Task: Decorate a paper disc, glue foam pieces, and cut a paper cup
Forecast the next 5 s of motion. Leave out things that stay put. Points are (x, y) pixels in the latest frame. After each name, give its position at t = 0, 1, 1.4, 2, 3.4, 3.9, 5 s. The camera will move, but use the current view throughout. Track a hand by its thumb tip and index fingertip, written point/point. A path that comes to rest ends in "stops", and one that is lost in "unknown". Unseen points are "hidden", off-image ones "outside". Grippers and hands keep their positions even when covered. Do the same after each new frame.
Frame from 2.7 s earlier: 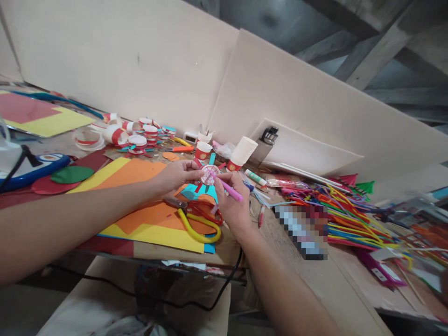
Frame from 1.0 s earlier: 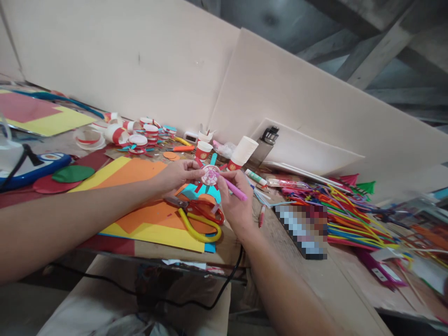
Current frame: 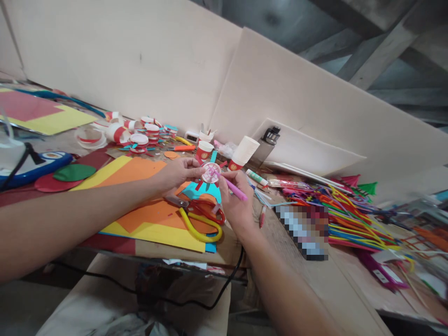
white paper disc with pink pattern and red and teal strips: (211, 173) (212, 174) (211, 176) (212, 175) (208, 169) (192, 154) (206, 170)
pink marker: (234, 189) (234, 188) (234, 189) (237, 189) (241, 185) (225, 184) hidden
left hand: (209, 170)/(202, 171) (209, 171)/(203, 173) (208, 173)/(204, 175) (209, 172)/(203, 174) (203, 165)/(202, 168) (190, 150)/(189, 149) (203, 163)/(203, 167)
right hand: (220, 177)/(221, 178) (221, 177)/(221, 179) (220, 178)/(221, 178) (223, 177)/(223, 177) (231, 173)/(230, 172) (218, 185)/(219, 174) (214, 176)/(210, 181)

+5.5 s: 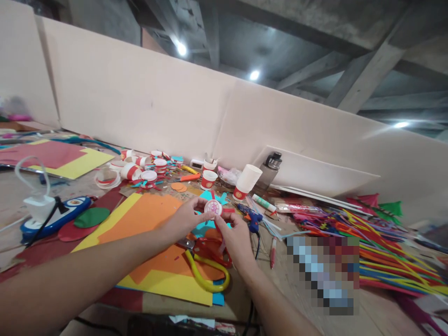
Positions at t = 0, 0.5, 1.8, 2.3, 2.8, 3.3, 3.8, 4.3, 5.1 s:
white paper disc with pink pattern and red and teal strips: (213, 209) (214, 210) (211, 207) (203, 198) (195, 193) (173, 175) hidden hidden (150, 172)
left hand: (216, 212)/(211, 205) (218, 215)/(216, 206) (213, 216)/(213, 205) (206, 206)/(206, 196) (198, 201)/(198, 192) (178, 181)/(173, 175) unknown
right hand: (217, 215)/(217, 218) (216, 215)/(215, 216) (216, 219)/(213, 218) (214, 221)/(213, 220) (212, 222)/(211, 223) (210, 225)/(209, 224) (208, 228)/(207, 226) (207, 230)/(205, 228) (205, 232)/(203, 229)

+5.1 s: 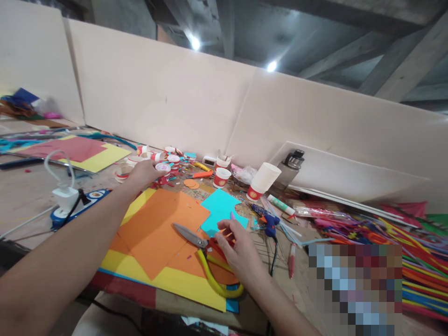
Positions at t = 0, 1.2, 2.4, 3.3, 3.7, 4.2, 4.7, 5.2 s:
orange and red foam circle: (191, 184) (191, 184) (191, 184) (205, 184) (211, 184) (234, 219) (235, 218) (239, 217)
left hand: (167, 171)/(159, 171) (167, 175)/(157, 166) (167, 166)/(156, 154) (197, 188)/(196, 188) (205, 178)/(207, 174) (235, 213)/(236, 207) (230, 210)/(229, 207) (232, 210)/(230, 208)
right hand: (218, 233)/(216, 229) (216, 234)/(215, 231) (226, 227)/(224, 222) (301, 205)/(295, 200) (264, 212)/(260, 209) (241, 216)/(242, 221) (248, 213)/(247, 217) (246, 216)/(246, 219)

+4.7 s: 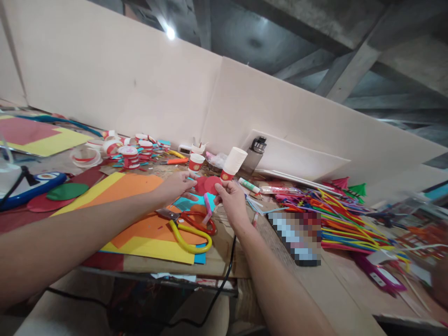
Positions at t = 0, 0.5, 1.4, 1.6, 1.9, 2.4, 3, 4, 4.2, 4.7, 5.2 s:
red foam circle: (212, 185) (212, 185) (215, 184) (217, 180) (217, 181) (222, 179) (210, 186) stops
left hand: (201, 183)/(200, 181) (202, 182)/(201, 181) (199, 178)/(194, 175) (201, 178)/(195, 177) (202, 181)/(197, 180) (201, 179)/(198, 176) (204, 187)/(203, 175) (205, 182)/(211, 176) (206, 187)/(211, 178) (204, 185)/(211, 182) (205, 196)/(206, 190)
right hand: (216, 183)/(216, 188) (214, 185)/(215, 188) (214, 187)/(214, 186) (217, 183)/(217, 187) (218, 184)/(217, 187) (224, 181)/(222, 185) (212, 190)/(206, 183) (205, 193)/(207, 185) (203, 195)/(209, 174) (203, 193)/(209, 179) (211, 184)/(207, 188)

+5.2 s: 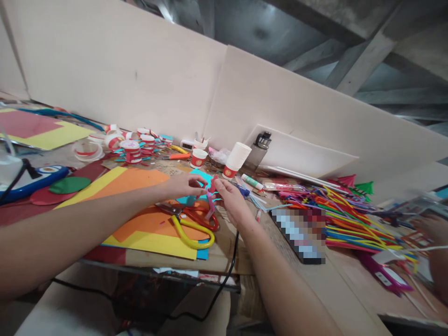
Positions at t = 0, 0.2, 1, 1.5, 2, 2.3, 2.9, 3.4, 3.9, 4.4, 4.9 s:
orange and red foam circle: (200, 184) (201, 182) (200, 182) (203, 182) (203, 180) (196, 174) (196, 181) (192, 174) (181, 160) (191, 162) (192, 164)
red foam circle: (214, 184) hidden hidden hidden hidden (203, 204) stops
blue hot glue gun: (243, 191) (243, 191) (243, 191) (243, 191) (243, 191) (244, 187) (245, 182) (246, 179) (231, 168) (216, 173) (220, 174)
left hand: (208, 192)/(209, 186) (208, 198)/(214, 179) (207, 194)/(214, 181) (208, 192)/(213, 179) (205, 186)/(210, 177) (202, 182)/(207, 172) (198, 188)/(206, 180) (198, 182)/(204, 174) (191, 168)/(194, 162) (195, 172)/(197, 164) (199, 174)/(200, 166)
right hand: (214, 180)/(210, 184) (212, 181)/(211, 190) (205, 187)/(204, 192) (207, 187)/(205, 190) (213, 186)/(210, 186) (230, 186)/(233, 184) unknown

